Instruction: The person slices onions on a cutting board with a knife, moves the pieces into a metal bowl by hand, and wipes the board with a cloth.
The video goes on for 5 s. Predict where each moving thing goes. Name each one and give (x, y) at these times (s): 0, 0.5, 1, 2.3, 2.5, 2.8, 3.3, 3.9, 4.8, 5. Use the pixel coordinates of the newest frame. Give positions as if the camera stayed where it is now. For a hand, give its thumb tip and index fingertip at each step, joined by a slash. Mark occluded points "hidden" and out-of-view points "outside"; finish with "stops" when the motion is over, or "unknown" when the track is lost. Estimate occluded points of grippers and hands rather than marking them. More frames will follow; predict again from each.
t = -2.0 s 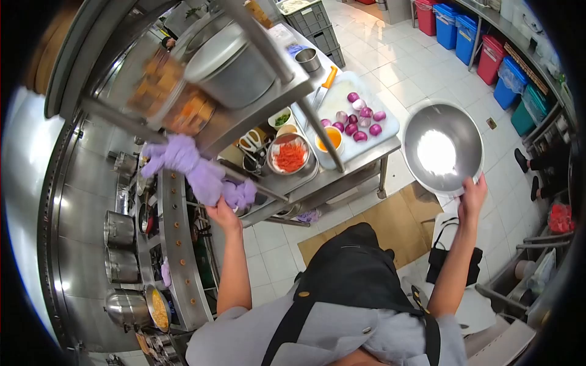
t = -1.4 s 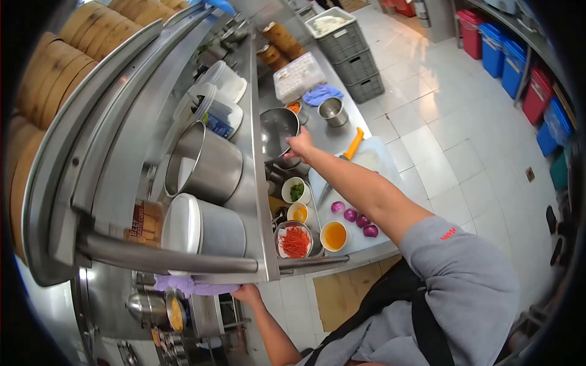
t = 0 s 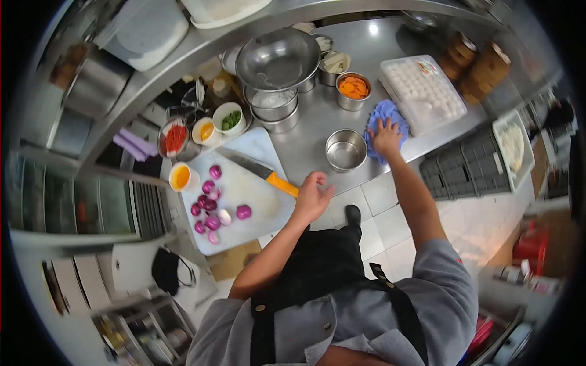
knife with orange handle: (259, 169) (259, 169) (253, 168) (283, 203) (279, 204) (277, 202) (276, 202) (274, 195) (272, 205) (273, 208)
peeled red onion half: (244, 211) (244, 211) (264, 204) (269, 200) (268, 200) (269, 200) (268, 200) (262, 200) (268, 205) (268, 204)
left hand: (332, 187)/(326, 179) (293, 272)/(284, 273) (267, 212)/(260, 200) (264, 207)/(265, 196) (263, 206)/(263, 195) (264, 211)/(265, 197) (265, 212)/(265, 200) (264, 206)/(261, 200) (264, 215)/(261, 202) (265, 216)/(263, 203)
right hand: (372, 123)/(379, 117) (325, 160)/(319, 147) (277, 189)/(273, 171) (307, 224)/(309, 216) (306, 225)/(308, 216) (301, 223)/(306, 216) (297, 221)/(301, 214) (297, 211)/(300, 203) (300, 221)/(300, 215) (299, 226)/(299, 220)

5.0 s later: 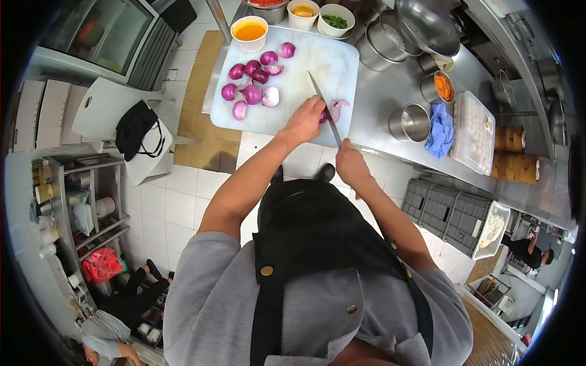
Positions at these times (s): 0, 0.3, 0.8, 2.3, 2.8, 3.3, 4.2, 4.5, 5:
knife with orange handle: (331, 121) (328, 119) (338, 96) (339, 143) (334, 134) (324, 123) (322, 120) (330, 107) (384, 159)
left hand: (313, 123)/(322, 109) (317, 116)/(321, 111) (325, 136)/(328, 126) (317, 117)/(317, 109) (314, 119)/(315, 110) (314, 118)/(315, 109) (312, 118)/(314, 111) (320, 119)/(325, 104) (307, 108)/(317, 88)
right hand: (341, 153)/(345, 148) (339, 153)/(343, 148) (347, 129)/(353, 126) (348, 172)/(355, 168) (346, 166)/(353, 162) (334, 150)/(340, 146) (331, 150)/(336, 146) (353, 139)/(355, 133) (390, 172)/(394, 165)

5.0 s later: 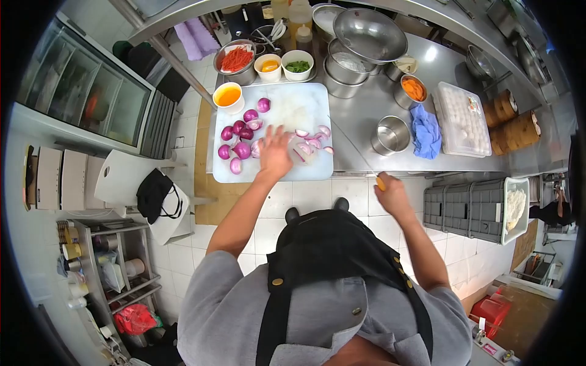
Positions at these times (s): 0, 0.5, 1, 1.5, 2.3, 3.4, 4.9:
knife with orange handle: (368, 177) (314, 178) (315, 163) (311, 175) (300, 168) (297, 164) (294, 169)
peeled red onion half: (258, 148) (255, 151) (281, 159) stops
left hand: (289, 151)/(293, 132) (265, 155)/(253, 141) (282, 167)/(277, 155) (280, 165)/(284, 150) (281, 165)/(281, 152) (279, 167)/(281, 155) (280, 163)/(277, 154)
right hand: (377, 187)/(379, 179) (330, 201)/(336, 195) (331, 186)/(336, 180) (329, 199)/(334, 197) (319, 191)/(323, 188) (311, 189)/(314, 182) (311, 196)/(314, 189)

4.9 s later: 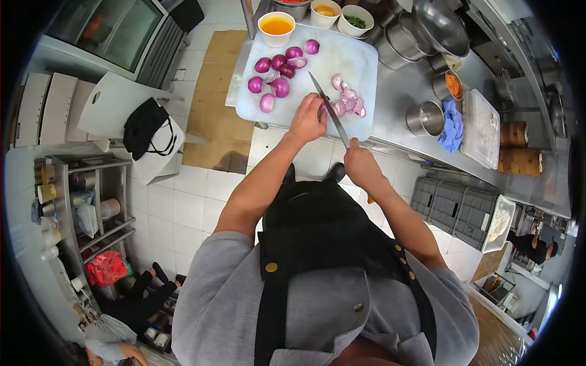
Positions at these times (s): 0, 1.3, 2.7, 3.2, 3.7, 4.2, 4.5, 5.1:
knife with orange handle: (337, 122) (331, 121) (360, 114) (349, 123) (346, 123) (341, 119) (341, 105) (345, 124)
peeled red onion piece: (298, 62) (298, 62) (321, 110) (324, 109) stops
right hand: (350, 155)/(353, 148) (344, 152)/(347, 143) (374, 138)/(380, 136) (362, 145)/(366, 140) (358, 151)/(364, 147) (356, 150)/(358, 145) (357, 130)/(360, 125) (361, 152)/(364, 148)

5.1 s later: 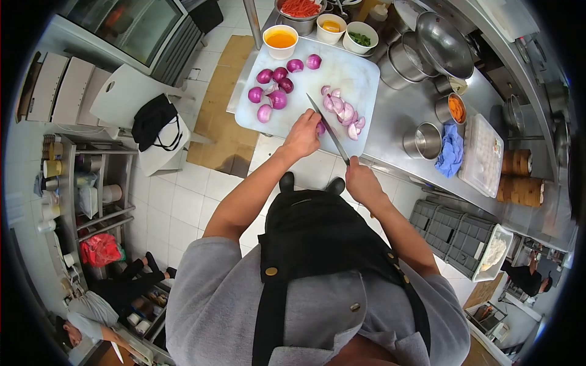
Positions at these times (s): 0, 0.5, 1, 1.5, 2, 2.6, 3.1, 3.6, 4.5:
knife with orange handle: (336, 140) (331, 136) (326, 133) (324, 131) (321, 129) (383, 134) (334, 146) (352, 128) (330, 136)
peeled red onion half: (313, 61) (313, 61) (313, 61) (313, 61) (313, 61) (313, 61) (320, 55) (313, 123) (315, 126)
left hand: (313, 130)/(318, 122) (314, 130)/(317, 121) (314, 129)/(316, 121) (314, 130)/(314, 122) (315, 129)/(315, 120) (325, 109)/(335, 96) (316, 70)/(324, 58) (315, 129)/(313, 110) (312, 129)/(316, 120)
right hand: (349, 169)/(353, 165) (346, 168)/(349, 162) (338, 163)/(343, 159) (339, 163)/(343, 155) (332, 155)/(335, 148) (415, 161)/(416, 152) (351, 172)/(357, 170) (361, 151)/(368, 154) (345, 167)/(348, 163)

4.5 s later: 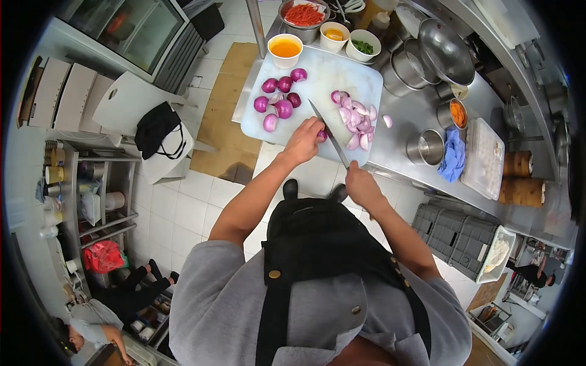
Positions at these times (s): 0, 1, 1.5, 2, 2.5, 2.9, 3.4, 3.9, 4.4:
knife with orange handle: (336, 145) (336, 144) (336, 146) (336, 145) (333, 146) (332, 144) (330, 143) (328, 137) (398, 171)
left hand: (318, 138)/(322, 130) (324, 142)/(323, 132) (322, 140)/(325, 134) (320, 144)/(324, 135) (321, 143)/(322, 136) (320, 140)/(322, 136) (319, 141)/(321, 135) (323, 142)/(324, 131) (335, 115)/(345, 103)
right hand: (350, 176)/(354, 171) (347, 175)/(351, 168) (352, 179)/(354, 173) (352, 176)/(355, 170) (346, 179)/(349, 173) (347, 177)/(350, 172) (344, 175)/(347, 171) (341, 165)/(345, 159) (406, 192)/(411, 188)

